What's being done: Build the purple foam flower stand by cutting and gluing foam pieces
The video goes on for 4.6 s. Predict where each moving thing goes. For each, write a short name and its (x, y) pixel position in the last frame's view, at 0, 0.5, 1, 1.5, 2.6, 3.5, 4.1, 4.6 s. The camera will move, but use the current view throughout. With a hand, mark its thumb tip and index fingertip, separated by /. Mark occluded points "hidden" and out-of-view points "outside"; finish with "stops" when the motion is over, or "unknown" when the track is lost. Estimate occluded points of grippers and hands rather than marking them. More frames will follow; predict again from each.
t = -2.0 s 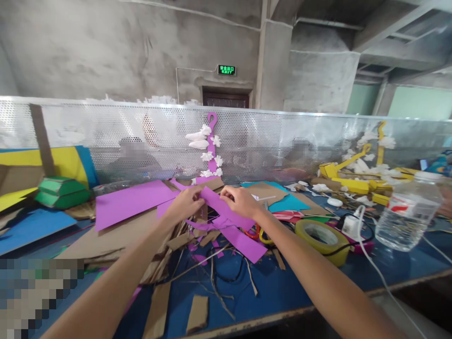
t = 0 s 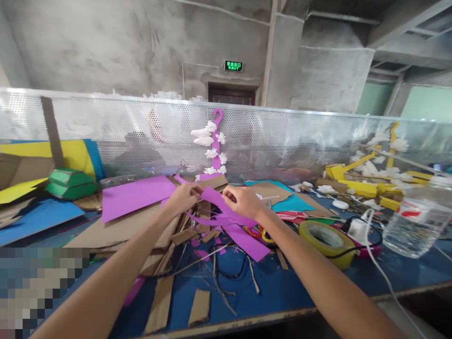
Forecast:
purple foam strip: (227, 207) (229, 205) (227, 208) (231, 208) (239, 197) (246, 190) stops
left hand: (196, 198)/(204, 195) (210, 195)/(207, 197) (204, 199)/(205, 199) (211, 197)/(207, 201) (195, 190)/(191, 188) (193, 200)/(190, 206) (207, 201)/(199, 209) (206, 211)/(206, 212)
right hand: (225, 197)/(225, 200) (226, 195)/(227, 198) (223, 200)/(224, 202) (226, 196)/(228, 199) (237, 184)/(237, 186) (246, 176)/(247, 180) stops

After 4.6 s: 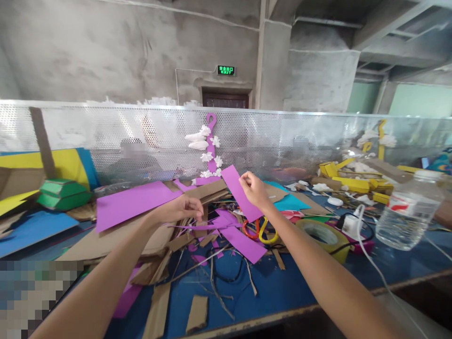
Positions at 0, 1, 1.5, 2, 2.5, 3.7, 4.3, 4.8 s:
purple foam strip: (241, 194) (240, 194) (244, 195) (239, 195) (220, 190) (212, 197) (216, 195) (216, 196)
right hand: (240, 179)/(243, 183) (239, 180)/(240, 183) (240, 180)/(241, 184) (227, 196)/(236, 186) (224, 201)/(221, 185) (219, 201)/(207, 196) (240, 189)/(239, 184) (239, 190)/(239, 185)

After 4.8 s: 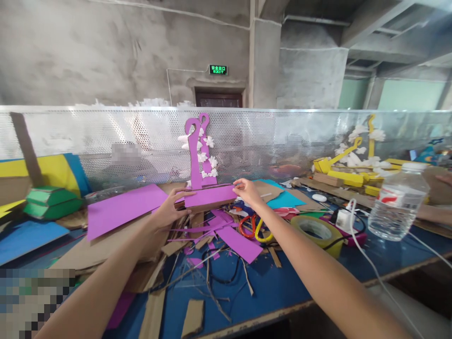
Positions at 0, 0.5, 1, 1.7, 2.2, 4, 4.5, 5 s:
purple foam strip: (210, 197) (210, 196) (211, 195) (211, 193) (212, 192) (186, 189) (186, 189) (182, 181)
orange and yellow scissors: (253, 227) (253, 227) (253, 227) (253, 227) (253, 227) hidden (277, 208) (222, 188)
left hand: (192, 210)/(195, 194) (192, 210)/(196, 194) (192, 210)/(195, 192) (191, 209)/(191, 186) (183, 196)/(185, 184) (190, 196)/(187, 190) stops
right hand: (234, 190)/(234, 185) (234, 189)/(234, 185) (234, 188)/(233, 184) (234, 187)/(233, 184) (235, 179)/(234, 179) unknown

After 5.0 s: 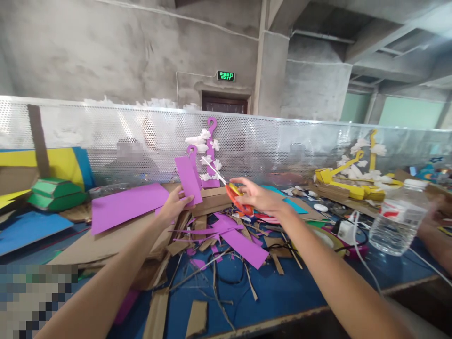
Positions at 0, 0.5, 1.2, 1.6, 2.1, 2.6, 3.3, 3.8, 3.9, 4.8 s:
purple foam strip: (189, 181) (177, 176) (181, 176) (182, 176) (180, 176) (185, 178) (182, 183) (184, 183) (184, 183) (191, 186)
orange and yellow scissors: (232, 191) (229, 199) (225, 209) (225, 209) (224, 208) (224, 209) stops
left hand: (196, 196)/(191, 188) (193, 187)/(189, 181) (197, 188)/(192, 181) (198, 188)/(194, 181) (198, 189)/(196, 186) (201, 191)/(199, 189) (191, 186)/(189, 184) (195, 188)/(193, 186) (195, 188)/(194, 186) (200, 190)/(198, 188)

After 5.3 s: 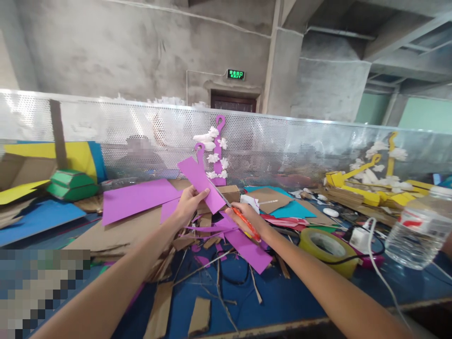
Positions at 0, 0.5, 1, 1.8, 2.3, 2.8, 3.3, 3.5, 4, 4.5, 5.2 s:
purple foam strip: (202, 186) (200, 188) (204, 191) (208, 194) (206, 198) (210, 203) (215, 204) (215, 206) (215, 205) (218, 209) (221, 215)
orange and yellow scissors: (234, 209) (234, 210) (234, 211) (234, 210) (233, 211) (232, 213) (235, 211) (235, 211) (236, 212) (235, 211) (237, 200)
left hand: (211, 190)/(210, 188) (202, 185)/(202, 185) (207, 187)/(206, 188) (212, 190)/(211, 192) (202, 183)/(202, 185) (208, 187)/(208, 189) (211, 189)/(211, 191) (211, 189)/(211, 192) (212, 190)/(212, 192) (214, 192)/(215, 195) (220, 197)/(221, 200)
right hand: (223, 211)/(234, 219) (223, 213)/(234, 220) (223, 212)/(233, 220) (224, 212)/(233, 218) (223, 214)/(233, 219) (223, 213)/(228, 222) (230, 221)/(232, 219) (230, 221)/(232, 220) (229, 219)/(232, 218) (226, 215)/(235, 219) (233, 197)/(232, 208)

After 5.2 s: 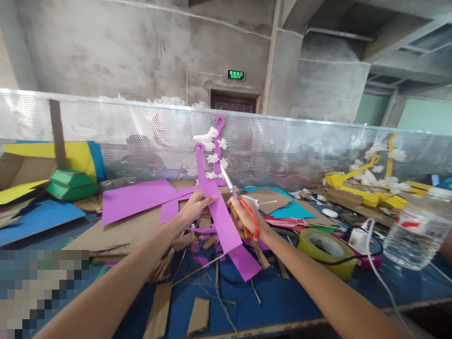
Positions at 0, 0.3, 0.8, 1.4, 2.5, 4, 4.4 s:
purple foam strip: (221, 216) (213, 207) (204, 213) (200, 232) (203, 239) stops
orange and yellow scissors: (237, 201) (254, 191) (263, 212) (280, 217) hidden hidden hidden
left hand: (220, 197)/(220, 201) (213, 192)/(213, 185) (211, 200)/(212, 198) (214, 221)/(215, 223) (201, 204)/(197, 191) (207, 209)/(203, 184) (209, 212)/(207, 188)
right hand: (233, 198)/(232, 208) (250, 194)/(251, 193) (266, 213)/(265, 211) (250, 214)/(247, 205) (243, 201)/(240, 193) (237, 204)/(237, 204) (230, 206)/(230, 203)

